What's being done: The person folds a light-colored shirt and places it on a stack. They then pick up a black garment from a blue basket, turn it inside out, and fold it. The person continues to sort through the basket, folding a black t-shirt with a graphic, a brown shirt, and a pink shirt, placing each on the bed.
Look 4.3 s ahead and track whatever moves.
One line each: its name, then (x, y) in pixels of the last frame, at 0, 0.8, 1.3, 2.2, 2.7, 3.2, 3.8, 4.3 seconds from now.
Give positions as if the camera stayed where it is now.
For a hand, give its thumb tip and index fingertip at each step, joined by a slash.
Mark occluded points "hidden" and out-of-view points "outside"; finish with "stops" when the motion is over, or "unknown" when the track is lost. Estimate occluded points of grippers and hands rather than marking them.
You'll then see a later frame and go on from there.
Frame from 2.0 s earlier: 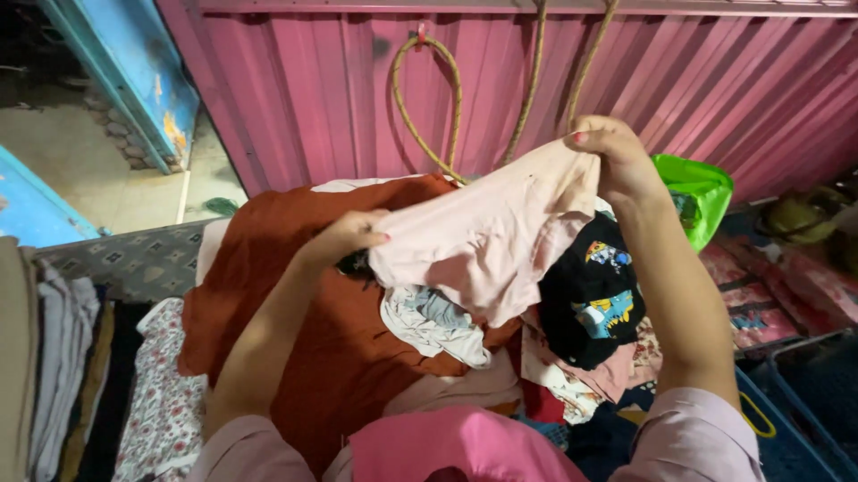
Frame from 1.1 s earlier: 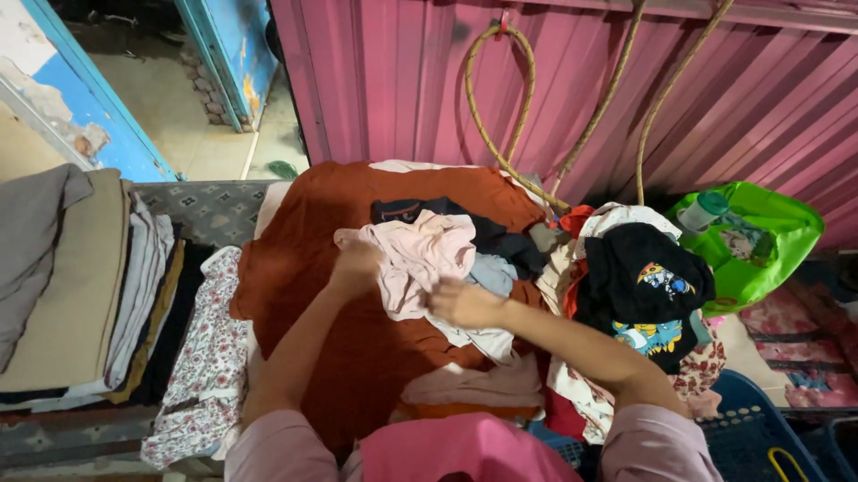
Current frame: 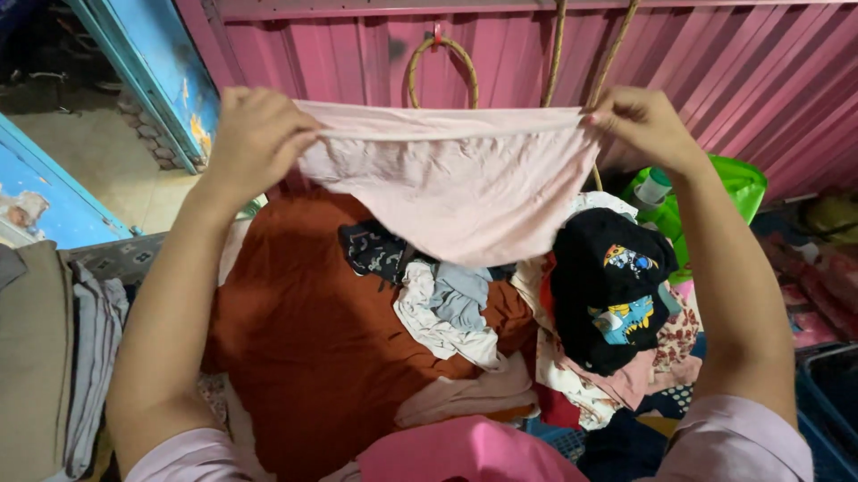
light pink underwear: (456, 174) (378, 165) (410, 278) (380, 224) (364, 267) (287, 257) (278, 352) (328, 376)
left hand: (318, 138)/(313, 131) (261, 159)/(262, 155) (346, 342)/(356, 333) (356, 189)/(365, 182) (276, 208)/(277, 196) (222, 311)/(219, 298) (198, 347)/(186, 316) (312, 327)/(320, 328)
right hand: (591, 120)/(592, 124) (503, 109)/(497, 99) (505, 279)/(503, 272) (393, 231)/(392, 226) (414, 215)/(420, 207) (365, 277)/(358, 267) (280, 262)/(277, 249) (328, 313)/(318, 330)

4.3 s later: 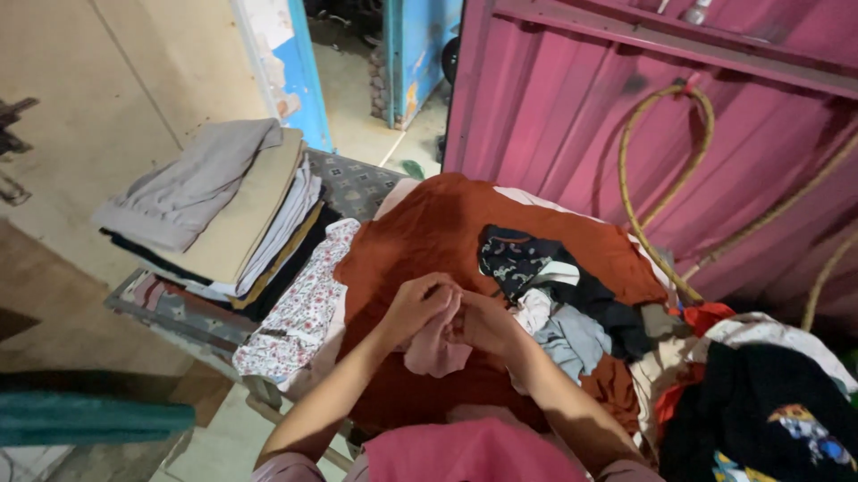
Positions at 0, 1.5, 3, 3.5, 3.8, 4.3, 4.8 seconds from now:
light pink underwear: (437, 339) (690, 353) (615, 203) (570, 221) (538, 233) (577, 210) (536, 258)
left hand: (448, 292)/(453, 296) (698, 260)/(759, 287) (482, 147)/(475, 140) (491, 118)/(498, 98) (438, 135)/(442, 114) (463, 143)/(469, 116) (607, 181)/(604, 162)
right hand: (460, 288)/(445, 297) (582, 404)/(556, 398) (797, 247)/(825, 238) (777, 198)/(773, 195) (720, 229)/(715, 228) (740, 213)/(755, 210) (603, 181)/(615, 166)

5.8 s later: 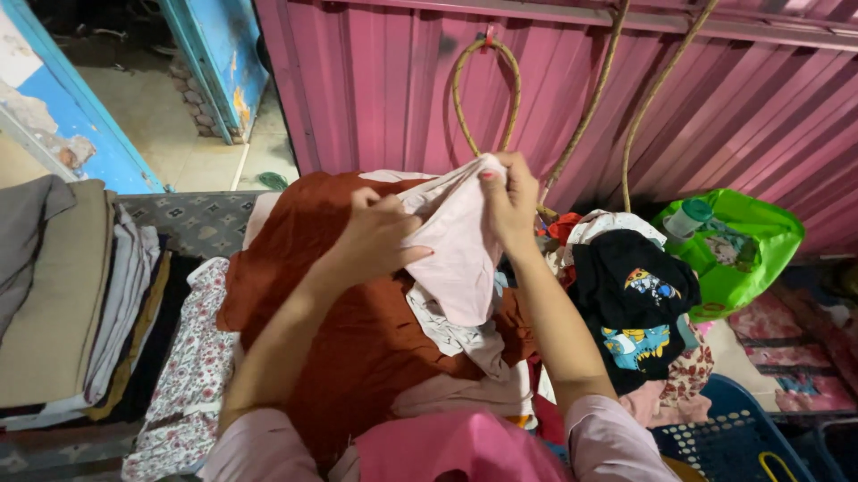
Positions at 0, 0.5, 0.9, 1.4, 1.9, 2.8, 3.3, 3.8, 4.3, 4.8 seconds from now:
light pink underwear: (453, 241) (439, 250) (409, 305) (337, 289) (368, 268) (316, 363) (319, 359) (306, 297) (319, 325) (310, 335)
left hand: (430, 257)/(411, 238) (404, 305)/(394, 287) (380, 337)/(365, 315) (301, 288)/(287, 278) (317, 306)/(316, 282) (243, 397)/(224, 396) (255, 374)/(246, 346) (252, 314)/(231, 272) (294, 368)/(266, 344) (286, 382)/(260, 365)
right hand: (485, 167)/(483, 163) (479, 174)/(473, 174) (431, 185)/(426, 187) (396, 198)/(385, 197) (358, 161)/(355, 158) (293, 297)/(290, 284) (344, 408)/(338, 366) (378, 279)/(362, 273) (368, 313)/(361, 296) (364, 298)/(351, 294)

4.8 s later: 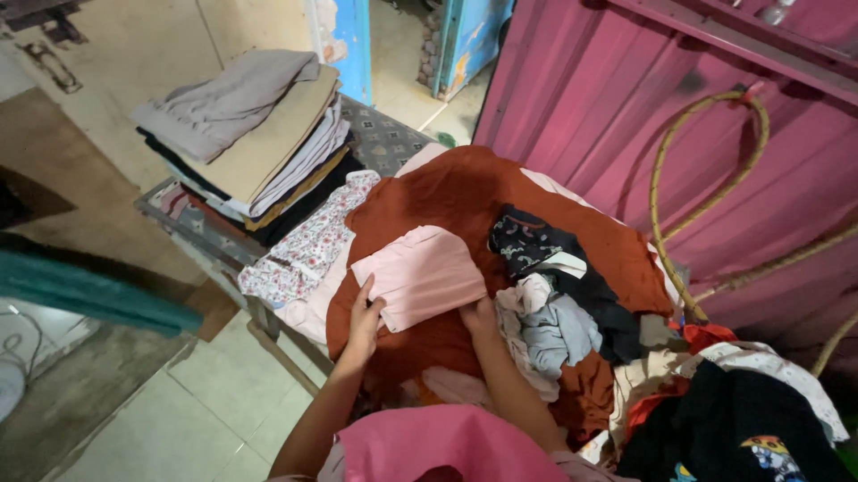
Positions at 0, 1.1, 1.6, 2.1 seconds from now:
light pink underwear: (421, 276) (413, 265) (409, 260) (395, 246)
left hand: (385, 300)/(374, 273) (380, 289)/(371, 264) (353, 269)/(343, 232) (362, 277)/(352, 250)
right hand: (479, 275)/(470, 264) (470, 266)/(460, 252) (476, 247)/(465, 240) (444, 259)/(442, 244)

